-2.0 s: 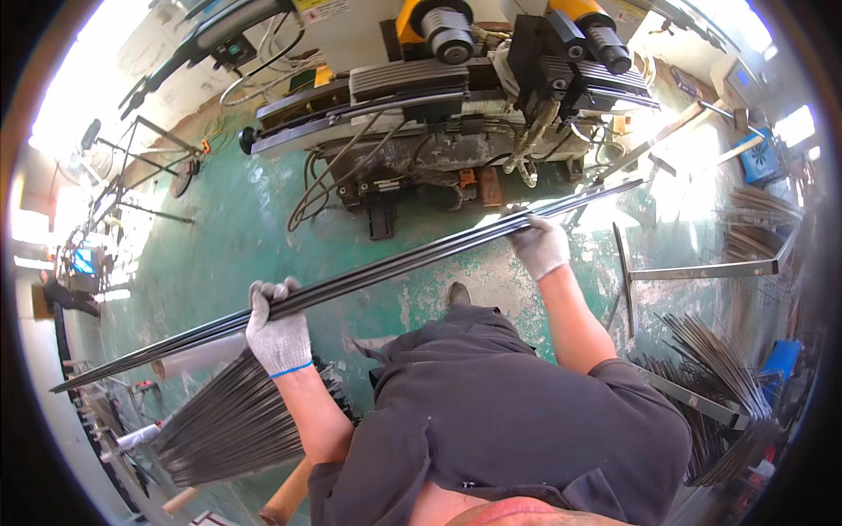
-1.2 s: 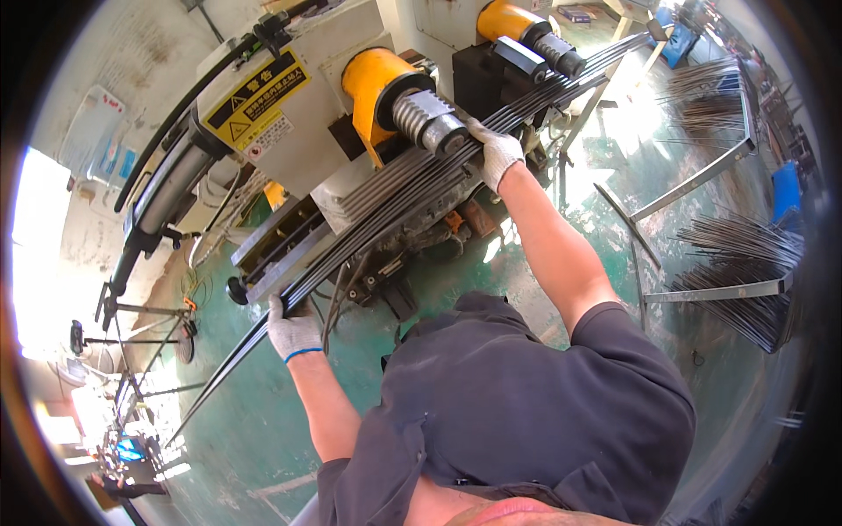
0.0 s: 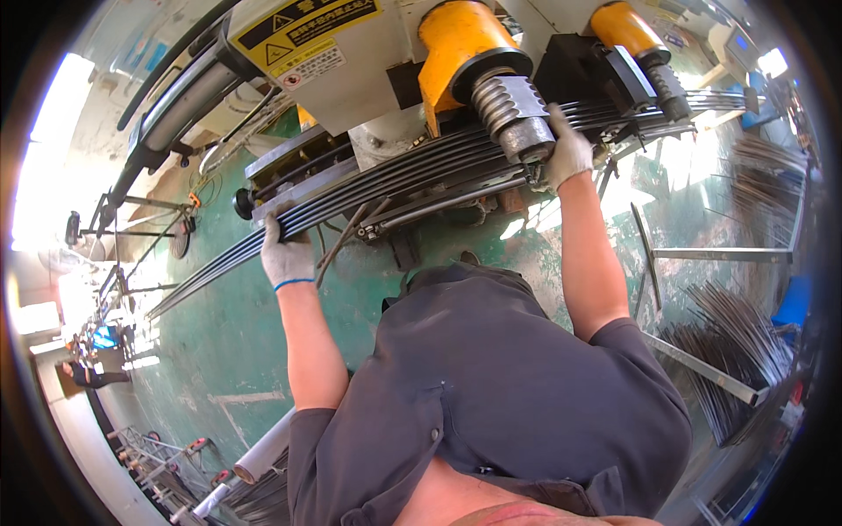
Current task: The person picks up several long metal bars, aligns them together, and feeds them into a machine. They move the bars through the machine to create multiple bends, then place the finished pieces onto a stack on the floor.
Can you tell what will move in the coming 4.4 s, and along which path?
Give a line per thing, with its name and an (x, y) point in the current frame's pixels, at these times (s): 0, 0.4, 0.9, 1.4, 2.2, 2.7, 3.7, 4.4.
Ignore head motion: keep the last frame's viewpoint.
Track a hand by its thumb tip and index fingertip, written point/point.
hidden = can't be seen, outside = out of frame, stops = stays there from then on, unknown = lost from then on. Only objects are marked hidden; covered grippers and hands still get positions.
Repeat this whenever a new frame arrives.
bundle of dark metal bars: (526, 139) (539, 136) (509, 130) (480, 155) (131, 313) (145, 281) (548, 118) (548, 118)
left hand: (264, 218)/(274, 209) (305, 199)/(315, 186) (312, 199)/(319, 187) (190, 287)/(197, 276) (159, 311)/(162, 301) (163, 313)/(166, 300) (363, 245)/(373, 237) (391, 247)/(400, 248)
right hand: (550, 111)/(548, 115) (566, 115)/(568, 103) (560, 99)/(550, 105) (567, 155)/(591, 142) (564, 265)/(558, 259) (535, 246)/(529, 245) (575, 223)/(574, 230) (582, 257)/(578, 263)

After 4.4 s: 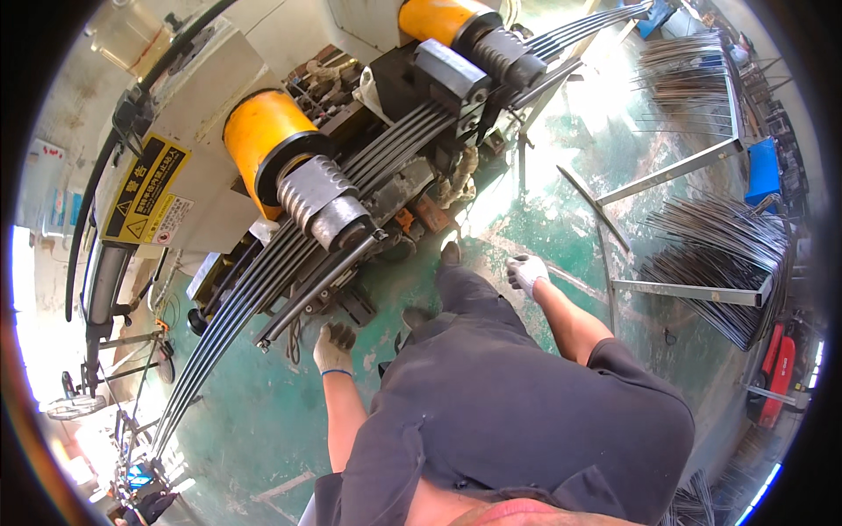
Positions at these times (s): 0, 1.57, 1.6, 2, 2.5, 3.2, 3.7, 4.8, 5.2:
bundle of dark metal bars: (382, 155) (404, 161) (406, 160) (391, 160) (392, 159) (389, 159) (387, 165) (415, 161) (424, 153)
right hand: (506, 258)/(506, 265) (399, 105)/(392, 109) (401, 105)/(394, 108) (395, 105)/(388, 107) (400, 105)/(393, 107) (398, 107)/(391, 108) (394, 109)/(389, 111) (392, 130)/(385, 127) (388, 136)/(379, 136)

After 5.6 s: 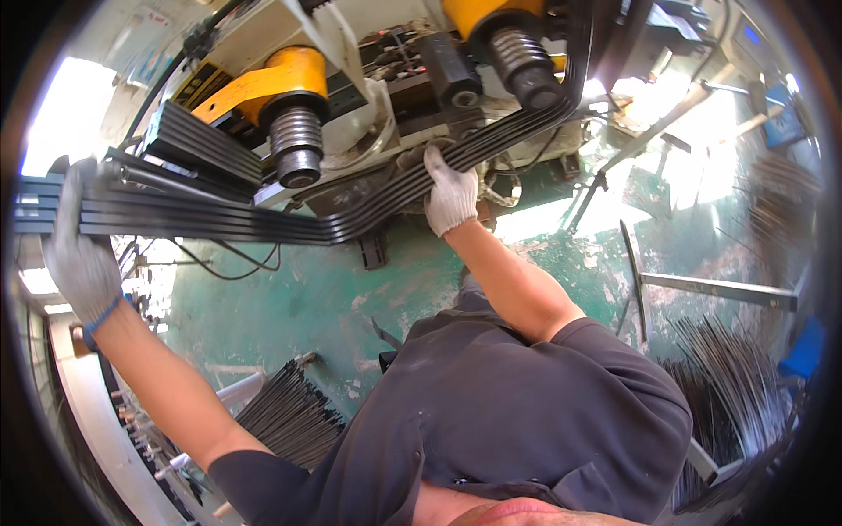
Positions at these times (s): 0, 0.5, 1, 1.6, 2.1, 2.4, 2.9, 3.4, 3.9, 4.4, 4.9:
bundle of dark metal bars: (421, 178) (656, 335) (788, 377) (809, 328) hidden hidden hidden hidden hidden hidden hidden
left hand: (84, 190)/(86, 155) (281, 302)/(287, 284) (564, 327)/(573, 316) (640, 304)/(637, 292) (592, 345)/(588, 336) (477, 411)/(471, 403) (317, 503)/(312, 501) (284, 512)/(287, 519) (275, 506)/(275, 512) stops
right hand: (430, 151)/(430, 149) (655, 262)/(647, 262) (767, 328)/(762, 329) (800, 311)/(800, 311) (694, 301)/(699, 296) (615, 275)/(618, 265) (492, 310)/(493, 298) (325, 378)/(313, 363) (307, 406)/(300, 394) (307, 400)/(306, 392) (292, 421)/(297, 415)

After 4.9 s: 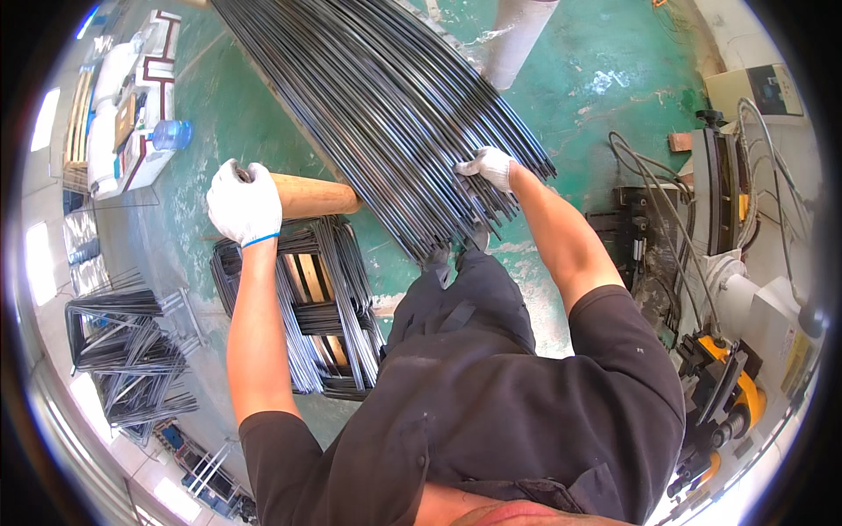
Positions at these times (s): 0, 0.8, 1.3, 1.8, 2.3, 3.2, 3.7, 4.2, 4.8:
bundle of dark metal bars: (388, 85) (430, 204) (498, 355) (607, 436) (661, 451) (699, 418) (700, 421) (703, 418) (715, 395)
left hand: (250, 166)/(234, 164) (397, 164)/(410, 173) (455, 223)/(454, 240) (661, 379)/(663, 382) (772, 317)/(772, 320) (764, 250)/(762, 262) (756, 281)/(754, 289) (752, 305)/(748, 307) (757, 232)/(752, 247)
right hand: (457, 167)/(461, 168) (522, 387)/(537, 386) (534, 428)/(535, 430) (595, 454)/(603, 449) (637, 473)/(638, 468) (696, 434)/(693, 427) (698, 434)/(697, 428) (706, 423)/(705, 415) (684, 439)/(676, 431)

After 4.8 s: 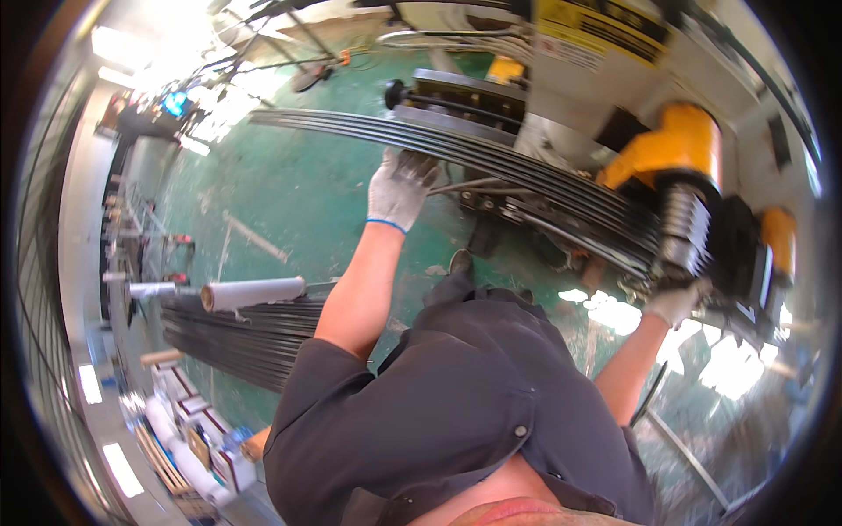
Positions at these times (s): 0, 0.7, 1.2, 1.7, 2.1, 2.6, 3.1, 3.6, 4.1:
bundle of dark metal bars: (631, 224) (584, 199) (536, 182) (612, 220) (651, 249) stops
left hand: (385, 150)/(419, 146) (243, 125)/(256, 121) (256, 117)/(265, 114) (254, 119)/(267, 116) (268, 133)/(287, 129) (488, 209)/(498, 216) (502, 211)/(507, 216) (456, 191)/(468, 197) (433, 188)/(458, 189)
right hand: (704, 276)/(697, 275) (572, 358)/(556, 365) (576, 330)/(570, 332) (558, 334)/(552, 338) (571, 328)/(567, 332) (617, 332)/(611, 340) (589, 374)/(583, 380) (603, 383)/(596, 386) (657, 365)/(653, 366)

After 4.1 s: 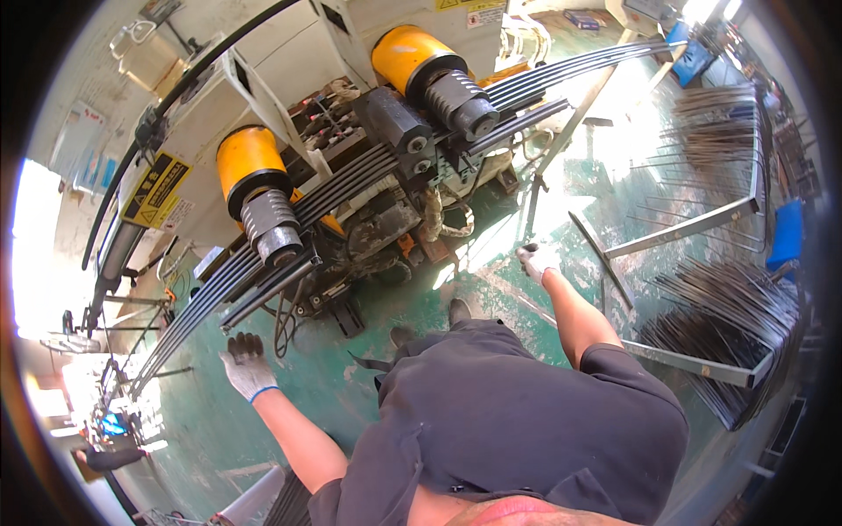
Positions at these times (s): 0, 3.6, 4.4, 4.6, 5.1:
bundle of dark metal bars: (353, 179) (356, 190) (354, 191) (376, 203) (436, 383)
left hand: (218, 351)/(231, 336) (76, 121)/(88, 99) (67, 149)/(76, 132) (63, 191)/(68, 163) (155, 361)/(158, 332)
right hand: (520, 250)/(521, 253) (457, 74)/(476, 77) (449, 63)/(469, 64) (457, 27)/(480, 29) (564, 204)/(563, 197)

